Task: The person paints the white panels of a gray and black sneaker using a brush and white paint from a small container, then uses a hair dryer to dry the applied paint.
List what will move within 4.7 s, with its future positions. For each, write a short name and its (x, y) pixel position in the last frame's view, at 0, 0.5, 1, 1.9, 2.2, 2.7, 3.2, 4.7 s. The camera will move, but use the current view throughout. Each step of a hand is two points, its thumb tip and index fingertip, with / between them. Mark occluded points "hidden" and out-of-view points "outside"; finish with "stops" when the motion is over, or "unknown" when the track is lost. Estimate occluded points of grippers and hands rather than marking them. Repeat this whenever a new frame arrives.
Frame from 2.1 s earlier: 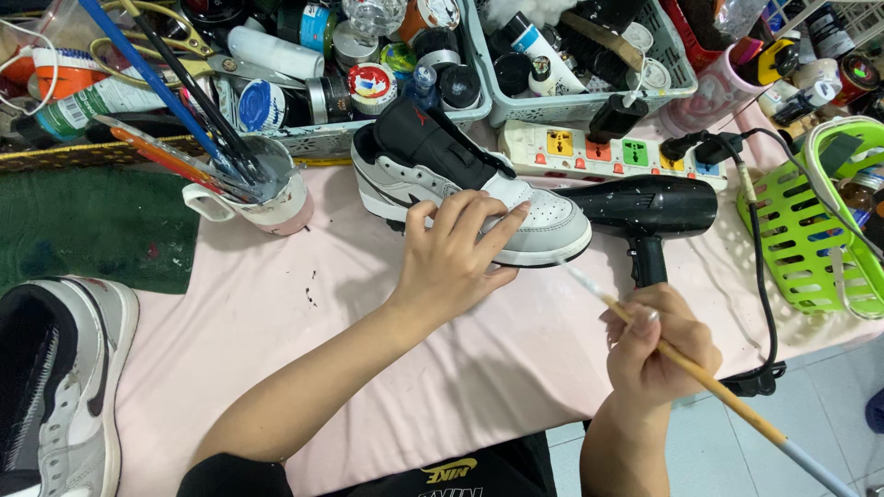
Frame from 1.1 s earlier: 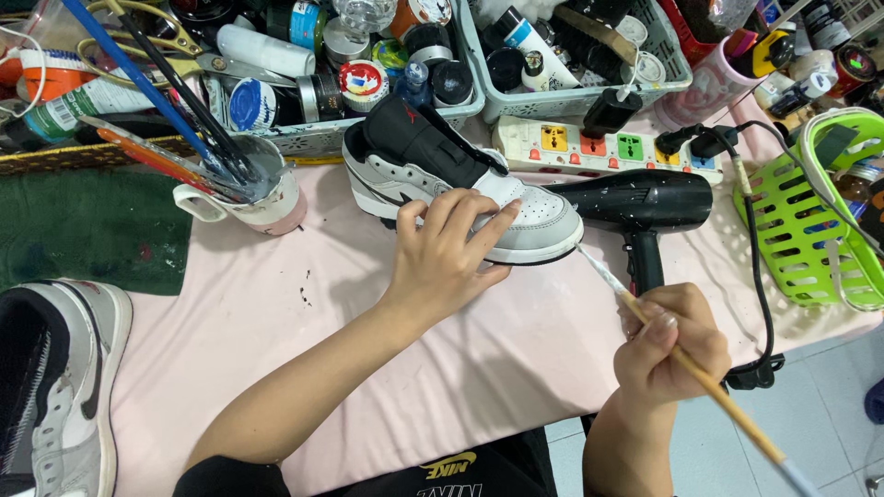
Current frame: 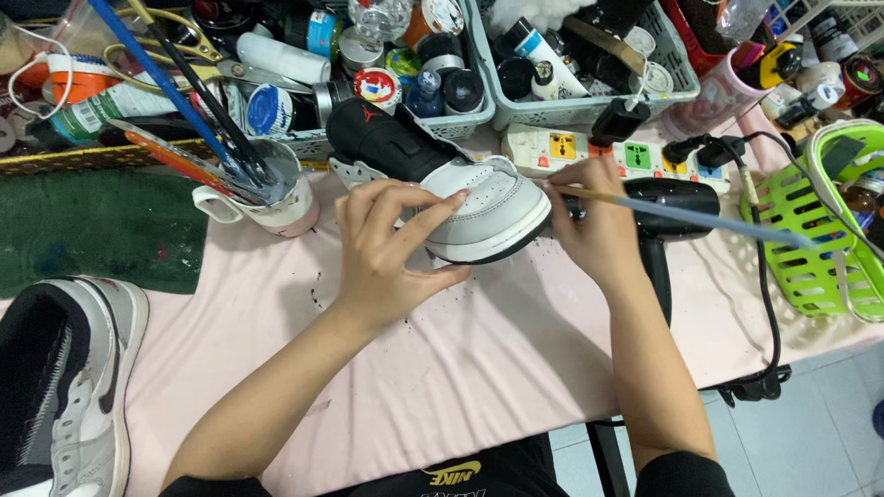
gray, white and black sneaker: (434, 177) (432, 177) (448, 184) (450, 193) stops
paintbrush with wooden and pale blue handle: (633, 203) (684, 178) (782, 356) (671, 395) (636, 400) (653, 403) (618, 401) (598, 388)
left hand: (462, 269)/(459, 201) (466, 264)/(460, 201) (483, 278)/(489, 215) (491, 280)/(502, 221) (492, 284)/(505, 223) (495, 282)/(508, 222) (498, 288)/(509, 222) (506, 284)/(506, 215)
right hand: (552, 193)/(557, 182) (601, 155)/(612, 166) (757, 310)/(781, 335) (607, 318)/(656, 342) (572, 326)/(617, 344) (589, 328)/(632, 349) (555, 330)/(592, 344) (528, 307)/(554, 319)

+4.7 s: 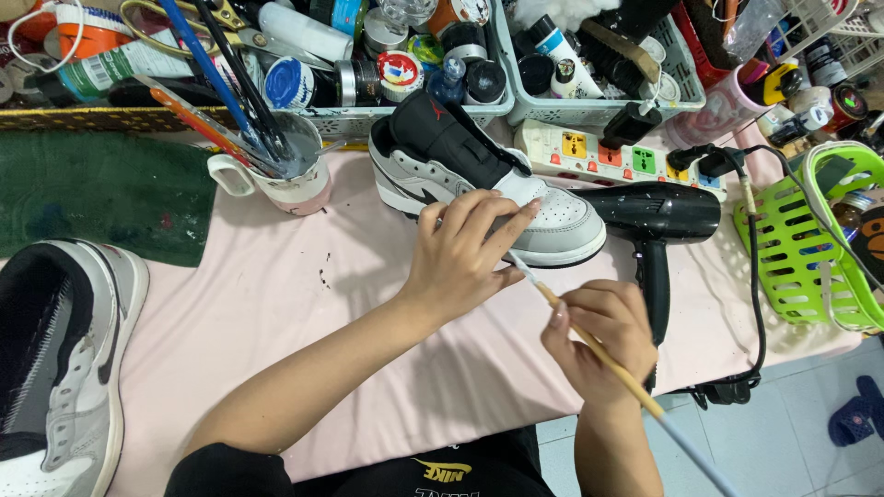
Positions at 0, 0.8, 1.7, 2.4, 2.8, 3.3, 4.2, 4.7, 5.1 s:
gray, white and black sneaker: (478, 178) (479, 180) (478, 181) (476, 183) (466, 188) (469, 195) stops
paintbrush with wooden and pale blue handle: (620, 373) (689, 392) (677, 391) (711, 401) (756, 382) (621, 411) (660, 417) (658, 416) (726, 412)
left hand: (525, 273)/(535, 203) (519, 268)/(535, 206) (520, 271)/(531, 211) (519, 274)/(528, 217) (505, 278)/(514, 226) (495, 296)/(515, 233) (499, 287)/(515, 234) (500, 291)/(515, 237) (497, 294)/(515, 241)
right hand: (552, 292)/(581, 304) (622, 308)/(661, 328) (613, 315)/(643, 332) (631, 322)/(679, 342) (697, 311)/(735, 342) (563, 351)/(598, 362) (601, 348)/(636, 362) (587, 344)/(624, 356) (650, 331)/(699, 355)

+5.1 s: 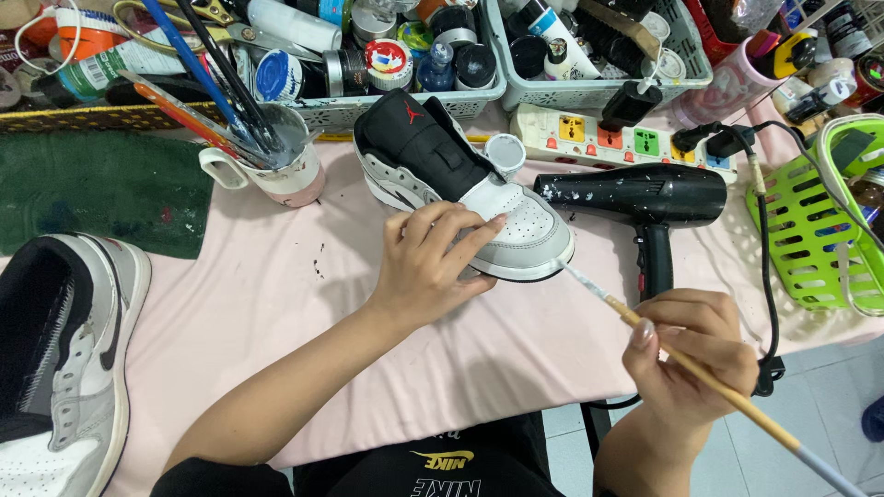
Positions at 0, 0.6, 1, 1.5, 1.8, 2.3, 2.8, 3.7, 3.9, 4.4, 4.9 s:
gray, white and black sneaker: (457, 185) (455, 187) (455, 188) (456, 187) (454, 187) (432, 206) (385, 234) stops
paintbrush with wooden and pale blue handle: (713, 384) (719, 385) (664, 413) (703, 404) (641, 406) (736, 395) (623, 388) (596, 424) (606, 420) (629, 401) (633, 372)
left hand: (490, 278)/(502, 223) (483, 281)/(493, 227) (482, 281)/(495, 228) (481, 280)/(493, 228) (482, 280)/(495, 228) (447, 307)/(455, 252) (401, 327)/(388, 288) (400, 330)/(384, 293) stops
right hand: (637, 307)/(685, 328) (643, 308)/(692, 332) (599, 342)/(632, 357) (644, 325)/(687, 352) (574, 336)/(608, 348) (681, 346)/(712, 360) (549, 356)/(577, 358) (522, 383)/(557, 386) (529, 367)/(563, 378) (541, 351)/(574, 361) (551, 333)/(582, 337)

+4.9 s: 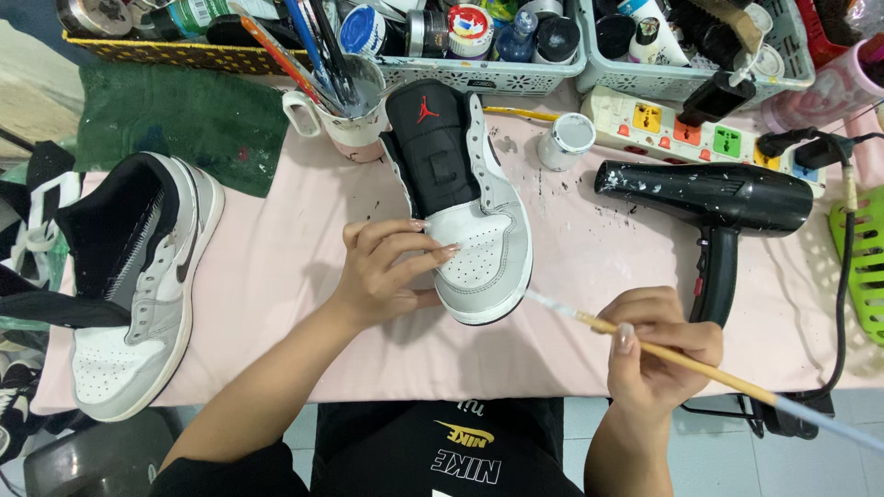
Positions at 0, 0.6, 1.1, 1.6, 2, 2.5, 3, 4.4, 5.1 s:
paintbrush with wooden and pale blue handle: (704, 370) (635, 424) (683, 413) (585, 437) (657, 438) (622, 443) (643, 442) (700, 384) (669, 378)
right hand: (618, 319)/(652, 327) (574, 373)/(613, 383) (617, 347)/(658, 367) (531, 385)/(553, 403) (610, 370)/(648, 393) (562, 371)/(588, 393) (575, 362)/(609, 383) (613, 320)/(650, 336) (613, 319)/(644, 332)

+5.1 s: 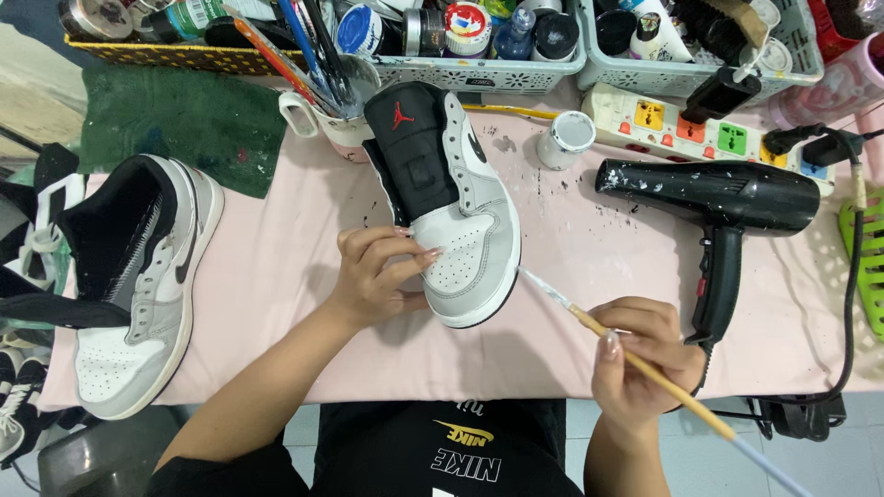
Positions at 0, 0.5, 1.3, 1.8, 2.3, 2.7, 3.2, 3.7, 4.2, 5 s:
gray, white and black sneaker: (445, 204) (446, 205) (449, 205) (469, 217) (467, 226) (469, 219) (499, 125) (375, 167) (330, 180) (304, 175)
paintbrush with wooden and pale blue handle: (663, 382) (677, 387) (724, 342) (642, 310) (587, 341) stops
black hair dryer: (722, 199) (722, 199) (722, 199) (722, 199) (722, 199) (722, 199) (722, 199) (722, 199) (739, 192) (773, 203)
left hand: (451, 293)/(432, 260) (451, 292)/(438, 261) (453, 298)/(443, 261) (440, 292)/(465, 256) (440, 301)/(444, 229) (446, 301)/(442, 241) (442, 287)/(356, 186) (320, 206)/(369, 154) (287, 231)/(330, 165) (275, 249)/(294, 176)
right hand: (609, 321)/(640, 335) (624, 328)/(649, 344) (702, 305)/(709, 300) (611, 258)/(600, 247) (553, 234)/(582, 173) (506, 178)/(526, 192) (593, 108)/(575, 114) (444, 110)/(425, 119) (703, 197)/(762, 202) (696, 317)/(741, 291)

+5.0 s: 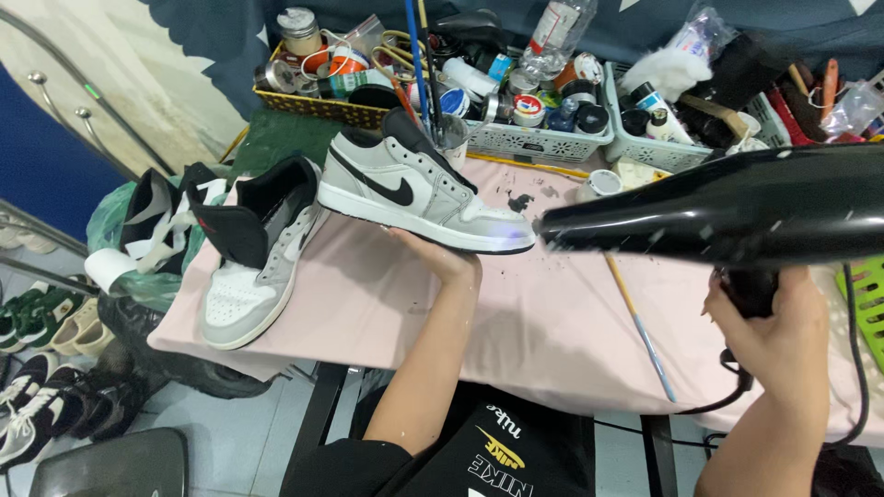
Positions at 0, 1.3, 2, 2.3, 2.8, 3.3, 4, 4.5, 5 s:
gray, white and black sneaker: (417, 191) (415, 177) (409, 175) (404, 174) (409, 182) (408, 183) (415, 191) stops
black hair dryer: (753, 210) (609, 233) (669, 242) (702, 248) (716, 245) (725, 261) (720, 291) (704, 303) (724, 298)
left hand: (389, 235)/(403, 196) (397, 221)/(395, 202) (399, 222)/(376, 207) (408, 220)/(372, 208) (393, 225)/(374, 216) (400, 229)/(369, 220) (384, 231)/(382, 210) (391, 233)/(372, 222) (388, 231)/(383, 214)
right hand: (712, 288)/(741, 264) (659, 264)/(665, 271) (684, 266)/(699, 268) (680, 278)/(716, 251) (678, 281)/(722, 253) (678, 300)/(721, 278) (686, 327)/(725, 316) (674, 323)/(733, 301) (674, 325)/(720, 317)

